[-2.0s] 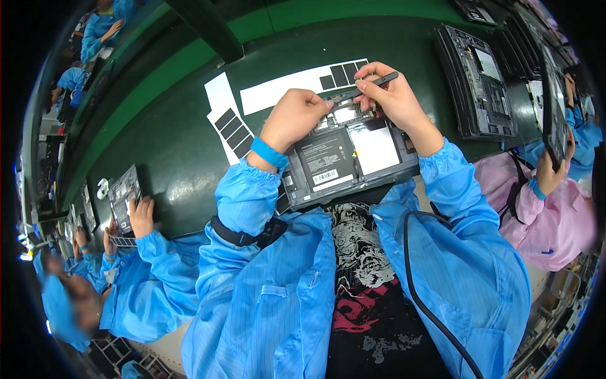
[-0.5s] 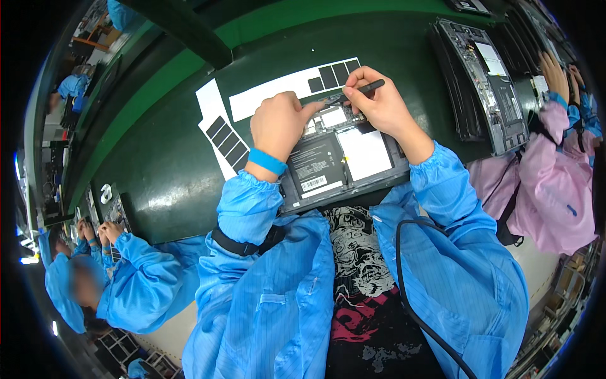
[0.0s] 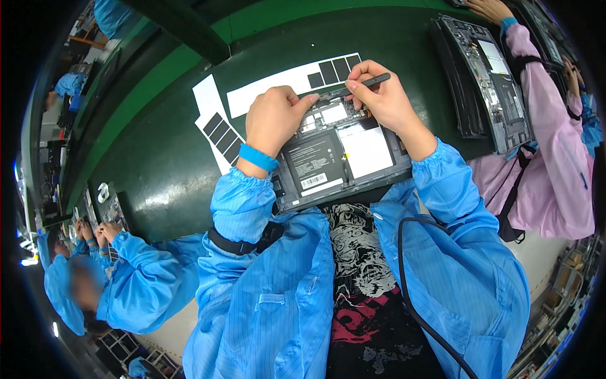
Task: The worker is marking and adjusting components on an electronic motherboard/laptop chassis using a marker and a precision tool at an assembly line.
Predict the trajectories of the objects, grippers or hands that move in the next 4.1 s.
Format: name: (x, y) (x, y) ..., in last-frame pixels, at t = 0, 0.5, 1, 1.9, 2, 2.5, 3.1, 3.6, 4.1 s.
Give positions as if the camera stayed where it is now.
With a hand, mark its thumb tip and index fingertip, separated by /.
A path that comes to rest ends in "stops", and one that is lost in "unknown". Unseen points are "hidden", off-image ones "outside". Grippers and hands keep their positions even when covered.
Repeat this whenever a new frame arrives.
black tweezers: (365, 83) (365, 86) (376, 81) (237, 96) (238, 102) (244, 101) (246, 104) (244, 106) (342, 94)
white strip full of black stickers: (235, 152) (235, 152) (235, 152) (244, 175) (243, 178) (242, 177) (244, 177) (247, 176) (238, 177)
small black sticker: hidden hidden hidden (220, 128) (220, 128) (220, 128) (220, 128) (216, 126) (300, 116)
left hand: (314, 100)/(293, 111) (321, 103)/(294, 113) (324, 104)/(293, 111) (243, 161)/(230, 135) (244, 152)/(229, 129) (247, 149)/(232, 129) (249, 149)/(236, 132) (250, 148)/(235, 134) (250, 150)/(241, 136)
right hand: (348, 83)/(350, 82) (347, 86)/(349, 83) (354, 79)/(356, 80) (225, 99)/(233, 102) (227, 104)/(234, 106) (231, 103)/(240, 106) (233, 106)/(238, 106) (234, 107)/(229, 102) (333, 90)/(329, 92)

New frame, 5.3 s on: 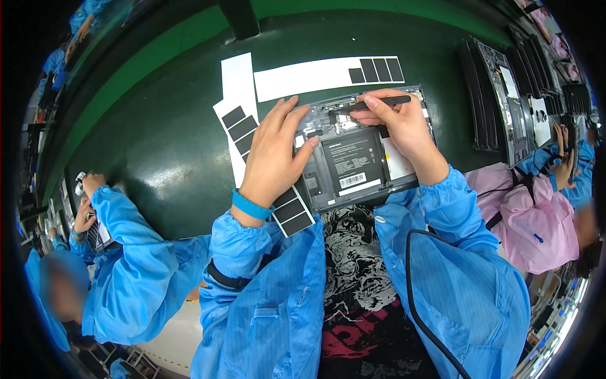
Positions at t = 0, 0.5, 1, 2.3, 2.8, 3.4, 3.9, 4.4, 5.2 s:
black tweezers: (379, 103) (378, 101) (380, 103) (381, 105) (380, 104) (378, 104) (388, 98) (369, 58) (269, 75)
left hand: (312, 139)/(305, 107) (315, 139)/(307, 108) (315, 141)/(310, 110) (324, 153)/(332, 132) (328, 153)/(335, 124) (328, 154)/(336, 119) (331, 149)/(334, 112) (267, 149)/(252, 118) (277, 144)/(263, 118)
right hand: (368, 99)/(360, 98) (368, 96)/(360, 96) (369, 98)/(361, 97) (370, 100)/(363, 99) (369, 100)/(362, 98) (366, 102)/(360, 98) (382, 88)/(372, 88) (364, 46)/(347, 55) (255, 75)/(259, 79)

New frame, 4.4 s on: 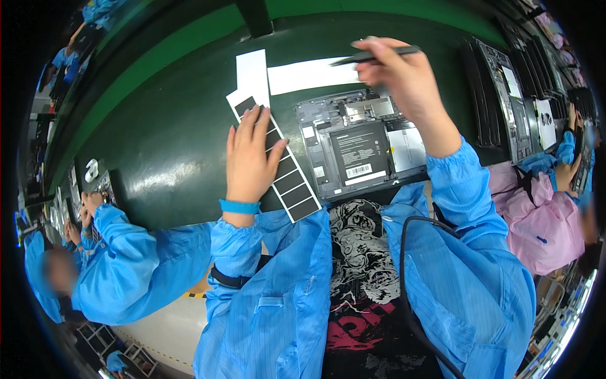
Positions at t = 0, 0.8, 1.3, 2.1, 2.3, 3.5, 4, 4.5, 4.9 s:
black tweezers: (378, 55) (285, 71) (277, 76) (454, 100) (448, 95) (434, 97) stops
white strip full of black stickers: (275, 157) (279, 155) (279, 156) (268, 143) stops
small black sticker: (250, 102) (250, 102) (252, 104) (427, 101) (424, 101) (407, 107) (406, 104) stops
left hand: (279, 140)/(266, 110) (289, 137)/(277, 111) (289, 136)/(269, 104) (270, 124)/(261, 105) (369, 129)/(359, 108) (416, 147)/(415, 116) stops
right hand: (373, 44)/(358, 53) (271, 70)/(275, 74) (267, 77)/(267, 80) (451, 90)/(443, 90) (443, 87)/(436, 89) (434, 90)/(424, 94) (431, 91)/(422, 92) stops

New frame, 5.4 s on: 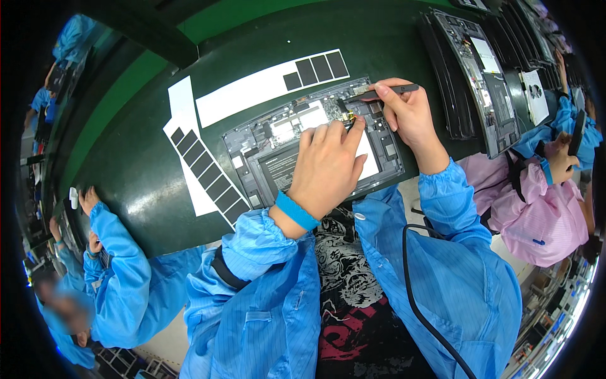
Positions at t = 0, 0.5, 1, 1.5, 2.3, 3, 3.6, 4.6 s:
black tweezers: (385, 93) (385, 94) (384, 93) (384, 91) (389, 84) (390, 81) (406, 109) (158, 115)
open laptop chassis with battery: (316, 150) (316, 150) (316, 150) (316, 150) (316, 150) (316, 150) (310, 151) (124, 172)
right hand: (377, 87)/(371, 89) (377, 88)/(370, 89) (375, 87)/(370, 88) (372, 87)/(368, 87) (385, 73)/(371, 76) (388, 70)/(373, 77) (398, 120)/(390, 102) (159, 114)/(149, 112)

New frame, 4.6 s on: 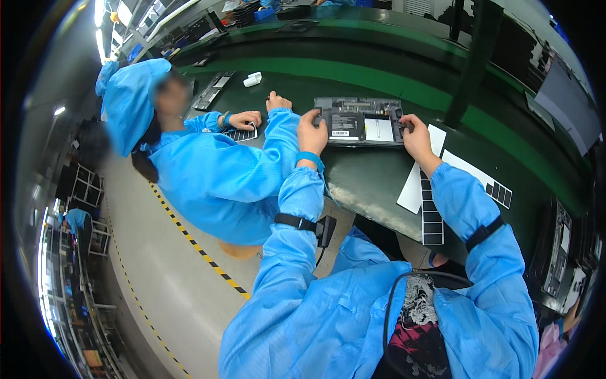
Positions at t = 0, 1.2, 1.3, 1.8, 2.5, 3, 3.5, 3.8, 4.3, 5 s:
black tweezers: (406, 125) (567, 288) (558, 311) (518, 252) (538, 235) (448, 152) (443, 157) (443, 157) (453, 156) (441, 156)
open laptop chassis with battery: (360, 122) (271, 112) stops
open laptop chassis with battery: (561, 254) (568, 244) (565, 241) (480, 222) stops
left hand: (321, 121)/(317, 112) (555, 261)/(557, 225) (547, 236)/(549, 200) (459, 199)/(456, 166) (417, 204)/(421, 188) (418, 191)/(420, 164) (419, 189)/(423, 166) (420, 189)/(425, 167) stops
right hand: (407, 126)/(404, 117) (567, 276)/(567, 273) (564, 290)/(566, 286) (517, 250)/(518, 244) (544, 232)/(535, 221) (444, 141)/(438, 150) (438, 153)/(436, 159) (437, 154)/(435, 157) (447, 151)/(443, 150) (435, 151)/(433, 155)

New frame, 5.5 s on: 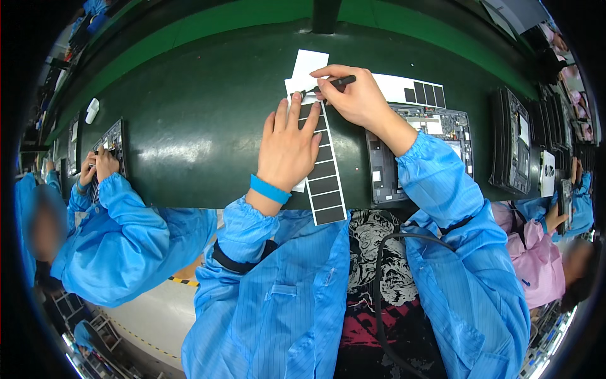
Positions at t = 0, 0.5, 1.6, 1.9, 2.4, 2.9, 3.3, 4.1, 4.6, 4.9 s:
black tweezers: (331, 84) (441, 114) (432, 125) (431, 124) (433, 121) (446, 120) (447, 106) (320, 80) (460, 82) (485, 123)
white strip full of black stickers: (320, 153) (318, 148) (318, 148) (318, 148) (318, 148) (318, 148) (318, 148) (320, 154) (313, 158) (336, 145)
small black sticker: (302, 96) (400, 114) (396, 120) (397, 120) (398, 119) (399, 120) (399, 120) hidden hidden hidden
small black sticker: hidden hidden (292, 99) (292, 99) (292, 99) (292, 99) (292, 99) (292, 99) (416, 73) (461, 120)
left hand: (315, 134)/(317, 104) (324, 131)/(322, 105) (393, 159)/(401, 127) (392, 160)/(400, 128) (391, 159)/(400, 127) (397, 157)/(402, 119) (358, 144)/(353, 105) (316, 138)/(310, 103) (304, 135)/(303, 103) (420, 156)/(427, 131)
right hand: (321, 82)/(316, 79) (434, 107)/(427, 105) (424, 119)/(418, 116) (423, 120)/(418, 117) (430, 114)/(417, 110) (453, 110)/(431, 108) (465, 87)/(429, 100) (312, 78)/(308, 79) (455, 75)/(445, 68) (483, 115)/(484, 113)

